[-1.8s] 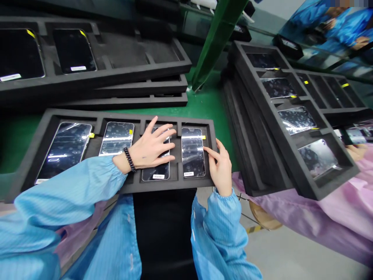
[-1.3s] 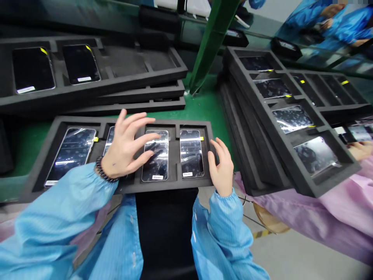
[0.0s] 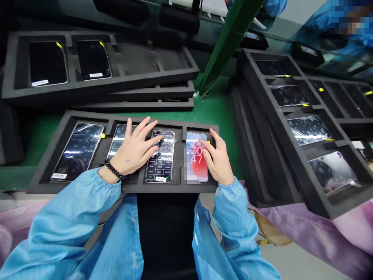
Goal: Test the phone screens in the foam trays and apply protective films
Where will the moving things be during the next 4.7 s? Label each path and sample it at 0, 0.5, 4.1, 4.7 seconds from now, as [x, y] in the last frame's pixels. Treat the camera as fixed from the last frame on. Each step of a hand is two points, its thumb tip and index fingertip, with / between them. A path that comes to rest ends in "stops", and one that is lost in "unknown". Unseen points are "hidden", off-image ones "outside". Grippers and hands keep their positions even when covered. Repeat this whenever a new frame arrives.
black foam tray with four phones: [136, 152] [136, 152] [154, 125] [156, 127]
left hand: [156, 146]/[163, 138] [155, 146]/[162, 138] outside/[195, 17] [137, 161]/[140, 154]
right hand: [204, 150]/[199, 140] [205, 146]/[206, 129] [238, 143]/[235, 135] [240, 146]/[234, 140]

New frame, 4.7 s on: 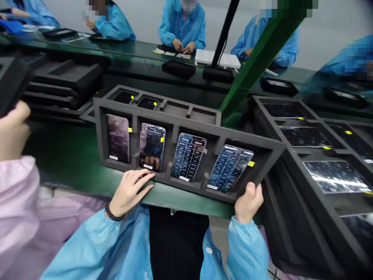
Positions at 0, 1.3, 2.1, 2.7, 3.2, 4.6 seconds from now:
left hand: [151, 181]/[155, 175] [177, 174]/[184, 159] [185, 160]/[189, 139] [196, 161]/[200, 139] [191, 169]/[196, 147] [176, 177]/[182, 159]
right hand: [250, 182]/[246, 175] [236, 172]/[238, 156] [233, 166]/[228, 153] [236, 162]/[240, 147] [239, 177]/[238, 163] [230, 182]/[227, 170]

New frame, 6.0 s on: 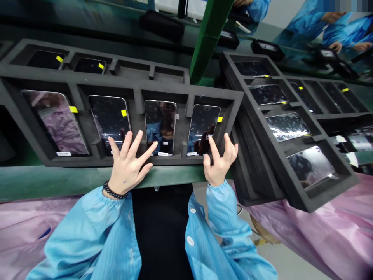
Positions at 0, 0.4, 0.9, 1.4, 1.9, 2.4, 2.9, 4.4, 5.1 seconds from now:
left hand: [154, 163]/[157, 144] [158, 167]/[164, 146] [152, 151]/[142, 122] [166, 152]/[154, 119] [163, 151]/[153, 121] [162, 151]/[149, 115] [169, 154]/[159, 120] [174, 129]/[179, 107] [150, 129]/[146, 101]
right hand: [205, 153]/[207, 138] [208, 165]/[201, 156] [200, 163]/[191, 156] [195, 161]/[187, 155] [213, 163]/[205, 156] [203, 162]/[195, 156] [199, 162]/[189, 156] [196, 124]/[193, 110] [223, 129]/[225, 115]

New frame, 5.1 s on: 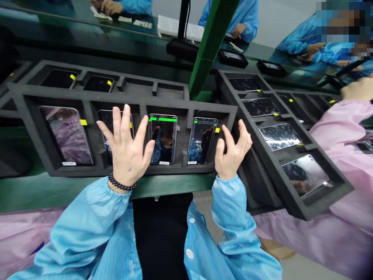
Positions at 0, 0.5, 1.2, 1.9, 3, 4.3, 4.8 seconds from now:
left hand: [153, 140]/[150, 115] [162, 139]/[165, 118] [174, 139]/[177, 119] [160, 141]/[154, 113] [146, 148]/[146, 125] [152, 143]/[155, 120] [159, 142]/[156, 118]
right hand: [220, 140]/[221, 126] [205, 136]/[205, 123] [195, 136]/[193, 122] [196, 136]/[194, 123] [196, 137]/[197, 122] [218, 139]/[220, 125] [214, 138]/[214, 125]

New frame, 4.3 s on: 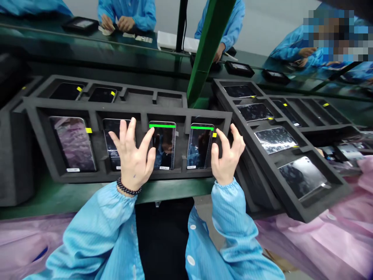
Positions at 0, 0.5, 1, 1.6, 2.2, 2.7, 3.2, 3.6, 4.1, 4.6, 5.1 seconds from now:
left hand: [153, 148]/[155, 127] [159, 147]/[156, 125] [158, 161]/[154, 139] [159, 181]/[156, 159] [153, 168]/[155, 153] [176, 147]/[175, 127] [176, 153]/[176, 133] [177, 155]/[175, 134] [173, 171]/[174, 152] [176, 159]/[175, 139] [175, 167]/[175, 148]
right hand: [215, 144]/[216, 130] [211, 142]/[211, 130] [208, 154]/[208, 143] [206, 172]/[204, 163] [212, 163]/[208, 156] [191, 142]/[191, 128] [190, 149]/[190, 137] [190, 149]/[190, 135] [190, 166]/[187, 155] [189, 160]/[187, 146] [189, 168]/[187, 156]

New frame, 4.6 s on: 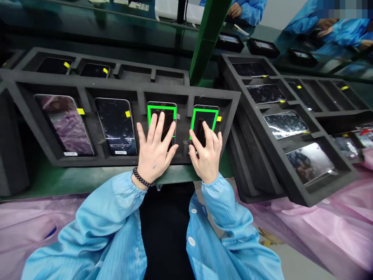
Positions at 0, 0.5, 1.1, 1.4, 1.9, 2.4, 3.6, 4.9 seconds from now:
black foam tray with four phones: [137, 128] [137, 128] [137, 128] [137, 128] [137, 128] [137, 128] [137, 128] [130, 153]
left hand: [178, 144]/[176, 122] [176, 152]/[176, 132] [178, 151]/[177, 131] [177, 145]/[177, 125] [177, 150]/[175, 130] [174, 168]/[174, 150] [177, 153]/[177, 134] [115, 192]/[112, 187]
right hand: [191, 145]/[189, 131] [191, 153]/[189, 141] [191, 150]/[189, 136] [192, 146]/[191, 133] [192, 154]/[190, 141] [192, 161]/[189, 153] [214, 156]/[212, 144] [222, 174]/[223, 160]

